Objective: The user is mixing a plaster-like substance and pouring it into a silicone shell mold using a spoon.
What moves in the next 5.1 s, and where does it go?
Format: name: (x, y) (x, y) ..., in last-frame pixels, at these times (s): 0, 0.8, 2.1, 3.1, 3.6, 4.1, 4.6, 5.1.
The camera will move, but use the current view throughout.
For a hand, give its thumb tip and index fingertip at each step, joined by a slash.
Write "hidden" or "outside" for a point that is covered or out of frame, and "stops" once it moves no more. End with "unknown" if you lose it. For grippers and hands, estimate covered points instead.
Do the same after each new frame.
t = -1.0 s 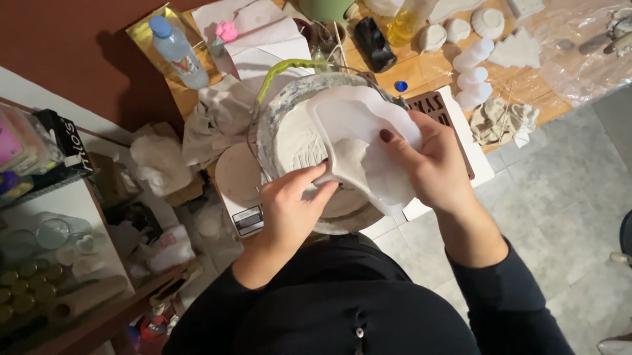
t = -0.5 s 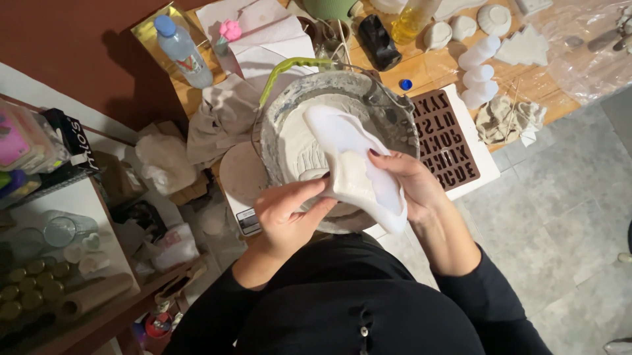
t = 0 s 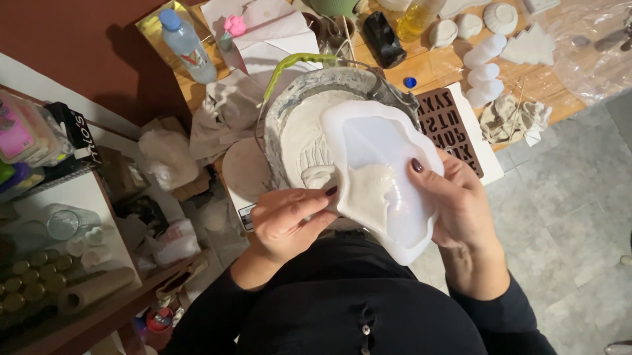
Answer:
translucent white silicone shell mold: (381, 179) (392, 182) (296, 139) (256, 133) (250, 122) (302, 110) (321, 113) (324, 95)
plaster-coated spoon: (322, 176) (322, 176) (362, 184) (335, 180) (341, 173) (402, 101) (349, 108) (348, 118)
left hand: (339, 212)/(325, 197) (340, 215)/(330, 206) (227, 139)/(285, 124) (183, 148)/(243, 119) (175, 132)/(238, 104) (227, 92)/(300, 79) (243, 91)/(316, 81) (240, 90)/(314, 74)
right hand: (416, 167)/(400, 150) (432, 176)/(413, 155) (355, 156)/(357, 162) (353, 174)/(351, 172) (364, 169)/(367, 172) (448, 115)/(442, 111) (409, 139)/(404, 127) (411, 139)/(403, 127)

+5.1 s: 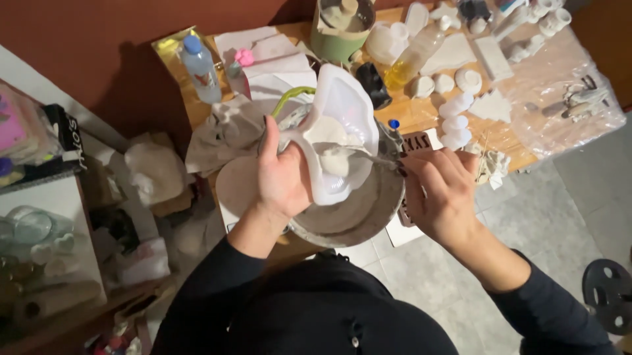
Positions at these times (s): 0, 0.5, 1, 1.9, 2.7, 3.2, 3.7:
translucent white silicone shell mold: (338, 133) (337, 138) (331, 145) (315, 153) (326, 173) stops
plaster-coated spoon: (360, 154) (360, 162) (378, 131) hidden hidden hidden hidden
left hand: (266, 122)/(330, 115) (264, 124)/(330, 120) (262, 129)/(324, 126) (247, 145)/(305, 132) (312, 198)/(316, 167) (314, 214)/(310, 160) (311, 226)/(311, 169)
right hand: (410, 176)/(407, 165) (412, 173)/(407, 169) (427, 152)/(424, 144) (347, 198)/(348, 179) (365, 180)/(349, 172) (364, 185)/(353, 178) (363, 188)/(348, 179)

